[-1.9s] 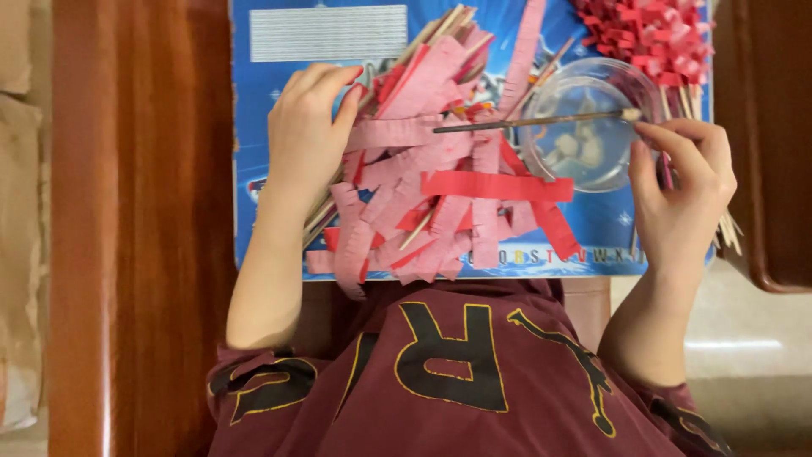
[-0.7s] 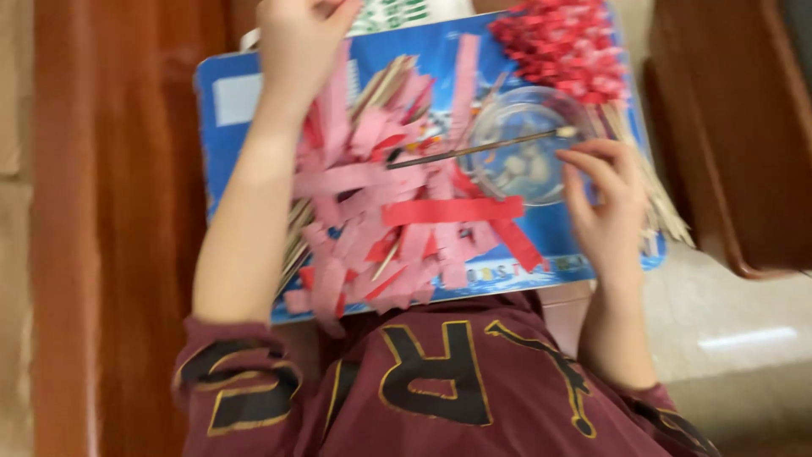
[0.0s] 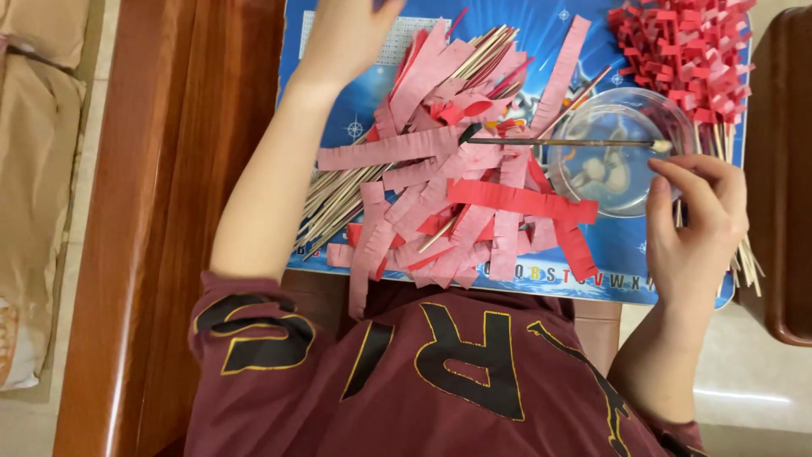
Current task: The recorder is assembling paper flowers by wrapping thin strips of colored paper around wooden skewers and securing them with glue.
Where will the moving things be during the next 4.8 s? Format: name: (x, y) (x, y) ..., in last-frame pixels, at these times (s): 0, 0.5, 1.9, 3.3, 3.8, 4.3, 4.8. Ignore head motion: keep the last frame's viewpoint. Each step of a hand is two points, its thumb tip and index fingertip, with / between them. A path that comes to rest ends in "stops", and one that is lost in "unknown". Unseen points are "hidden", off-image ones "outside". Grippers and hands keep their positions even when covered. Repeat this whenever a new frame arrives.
magenta-dyed wooden skewer: hidden hidden (185, 108) (620, 237) (761, 179) (780, 188) (730, 196)
pink and red fringed paper strip: hidden hidden (364, 49) (343, 78) (343, 78) (336, 86) (347, 83)
small stack of red and pink paper strips: hidden (416, 64) (362, 64) (340, 101) stops
right hand: (655, 178)/(654, 163) (616, 171)/(614, 161) (611, 172)/(612, 161) (659, 251)/(634, 235) outside/(783, 185) outside/(781, 189) outside/(808, 236)

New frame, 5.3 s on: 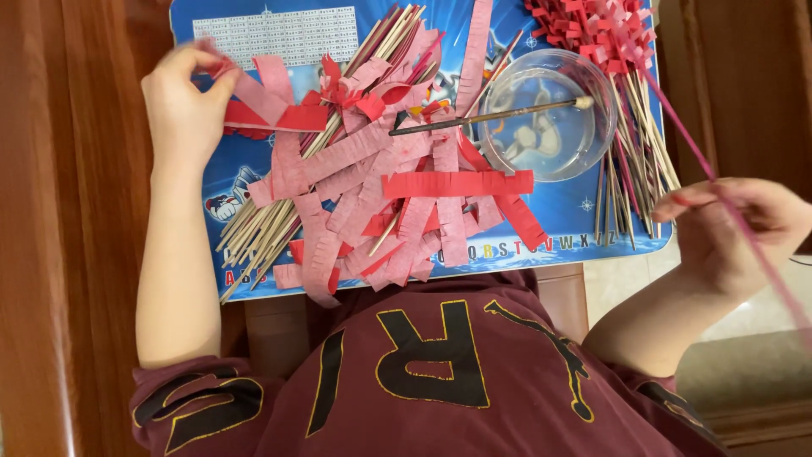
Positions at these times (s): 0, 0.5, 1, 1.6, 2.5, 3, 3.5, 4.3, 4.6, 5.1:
magenta-dyed wooden skewer: (717, 184) (647, 164) (626, 159) (577, 156) (492, 114) (616, 69) (588, 86) (612, 76) (570, 82) (512, 66)
pink and red fringed paper strip: (251, 91) (248, 89) (285, 93) (317, 122) (354, 110) (483, 120) (516, 201) (497, 211) stops
red fringed paper strip with pink backing: hidden (309, 118) (309, 118) (309, 149) (352, 134) (328, 140) stops
left hand: (230, 69)/(214, 62) (223, 50)/(219, 36) (304, 106)/(289, 94) (338, 124)/(329, 111) (357, 92)/(347, 79) (515, 52)/(521, 24) (556, 203)/(585, 158) (549, 189)/(557, 173) (535, 197)/(540, 180) (518, 194)/(517, 184)
right hand: (729, 200)/(728, 186) (661, 182)/(651, 169) (641, 185)/(635, 176) (615, 198)/(589, 189) (518, 192)/(511, 157) (581, 184)/(585, 144) (552, 184)/(545, 172) (546, 194)/(545, 194) (528, 201)/(533, 199) (517, 211)/(524, 205)

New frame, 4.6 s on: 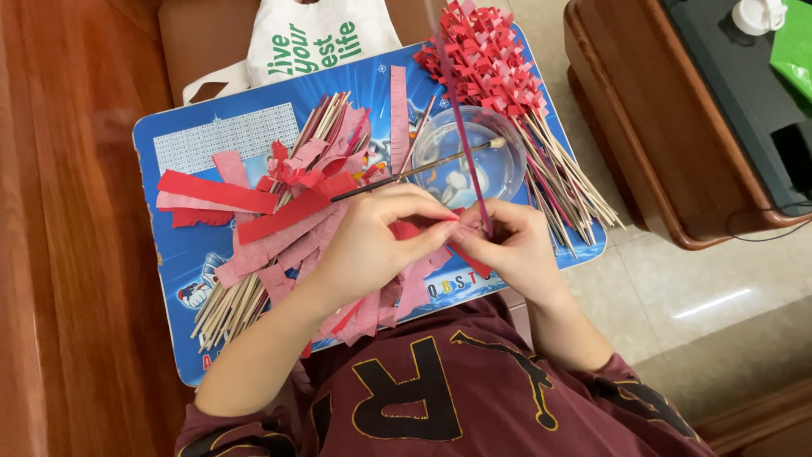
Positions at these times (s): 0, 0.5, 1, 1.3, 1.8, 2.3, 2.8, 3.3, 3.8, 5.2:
magenta-dyed wooden skewer: (462, 127) (409, 124) (431, 129) (380, 140) (380, 140) (379, 139) (377, 148) (382, 138) (382, 143) (376, 147)
pink and red fringed paper strip: (425, 251) (425, 253) (369, 127) (348, 65) (342, 68) (332, 57) (335, 81) (329, 64) (345, 79) (333, 118)
left hand: (447, 230)/(449, 215) (436, 230)/(436, 221) (301, 55)/(308, 53) (280, 39)/(296, 26) (269, 41)/(287, 22) (284, 56)/(286, 29) (281, 72)/(277, 36) (289, 59)/(288, 35) (282, 65)/(282, 34) (284, 76)/(291, 56)
right hand: (455, 233)/(460, 229) (446, 243)/(452, 237) (469, 227)/(454, 200) (444, 231)/(433, 206) (444, 228)/(432, 203) (449, 230)/(435, 205) (454, 234)/(439, 211) (451, 224)/(443, 199) (453, 226)/(442, 203) (447, 228)/(443, 211)

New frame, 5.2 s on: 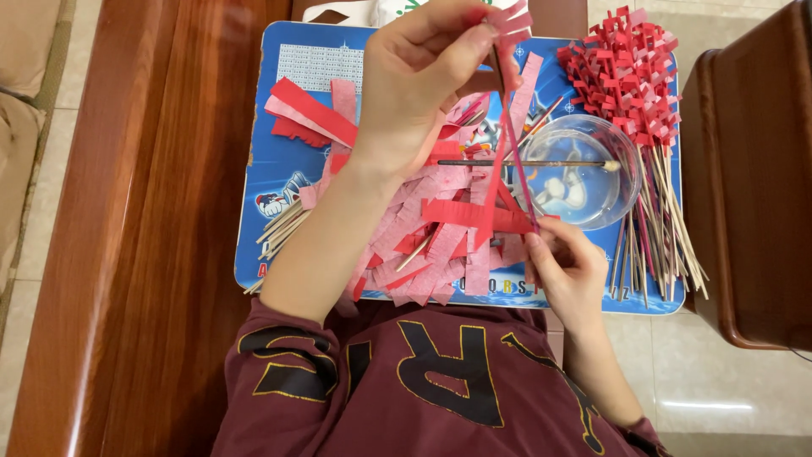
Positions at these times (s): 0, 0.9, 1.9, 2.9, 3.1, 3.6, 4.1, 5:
magenta-dyed wooden skewer: (511, 137) (510, 154) (512, 156) (506, 163) (506, 160) (485, 151) (476, 161) (451, 181)
pink and red fringed paper strip: (506, 95) (501, 129) (516, 88) (516, 88) (512, 124) (495, 120) (477, 121) (434, 145)
left hand: (480, 37)/(498, 20) (493, 85)/(502, 79) (477, 43)/(504, 64) (485, 51)/(523, 71) (484, 35)/(514, 79) (458, 31)/(485, 62) (447, 88)/(458, 75) (412, 132)/(426, 123)
right hand: (530, 240)/(532, 222) (530, 244)/(528, 226) (524, 248)/(515, 223) (517, 256)/(489, 245) (518, 253)/(490, 244) (503, 238)/(502, 227) (507, 238)/(505, 233) (497, 247)/(488, 246)

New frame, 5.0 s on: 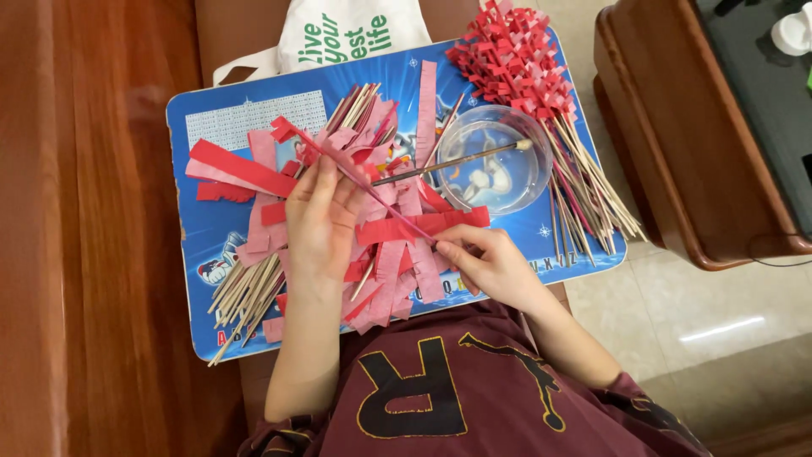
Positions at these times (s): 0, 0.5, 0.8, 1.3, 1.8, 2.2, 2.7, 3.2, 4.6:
magenta-dyed wooden skewer: (378, 197) (376, 190) (377, 190) (393, 182) (393, 181) (400, 186) (406, 188) (412, 196) (427, 197)
pink and red fringed paper strip: (349, 169) (351, 170) (357, 170) (378, 156) (379, 159) (374, 157) (383, 155) (381, 158) (389, 154)
left hand: (324, 163)/(335, 151) (325, 168)/(330, 156) (332, 172)/(339, 163) (355, 165)/(363, 149) (370, 171)/(376, 156) (370, 169)/(377, 155) (382, 177)/(392, 166) (384, 181)/(392, 170) (405, 185)/(411, 169)
right hand: (442, 246)/(436, 247) (435, 244)/(434, 222) (440, 240)/(442, 228) (448, 235)/(443, 223) (445, 235)/(443, 223) (448, 236)/(442, 228) (453, 233)/(443, 228) (454, 237)/(437, 240) (499, 177)/(487, 164)

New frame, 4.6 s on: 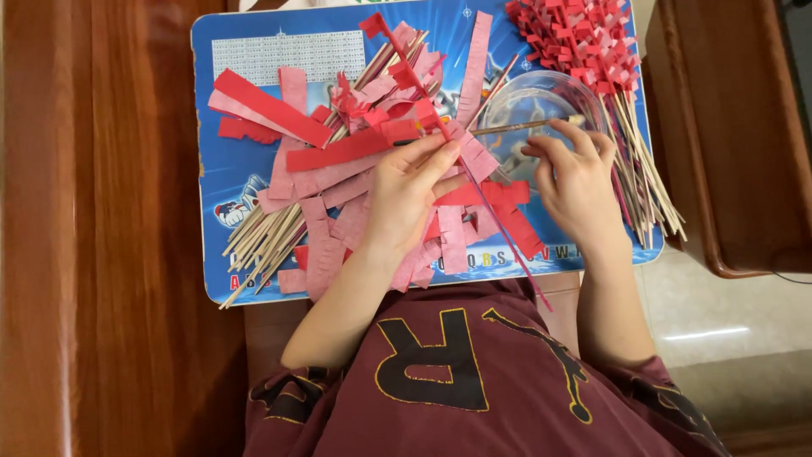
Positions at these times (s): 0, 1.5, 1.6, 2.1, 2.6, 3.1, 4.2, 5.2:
magenta-dyed wooden skewer: (467, 169) (447, 152) (439, 127) (421, 108) (420, 96) (428, 119) (483, 135) (480, 137)
pink and red fringed paper strip: (434, 117) (423, 115) (417, 91) (396, 88) (401, 82) (395, 79) (466, 86) (462, 83)
left hand: (446, 153)/(454, 137) (437, 147)/(442, 133) (434, 142)/(438, 131) (416, 122)/(424, 112) (418, 126)/(433, 129) (443, 147)/(453, 132) (484, 161)/(499, 149) (482, 163)/(497, 158)
right hand: (544, 158)/(533, 143) (513, 209)/(503, 186) (491, 223)/(494, 188) (493, 201)/(495, 169) (501, 197)/(499, 175) (490, 200)/(477, 179) (511, 195)/(487, 192) (509, 204)/(489, 206)

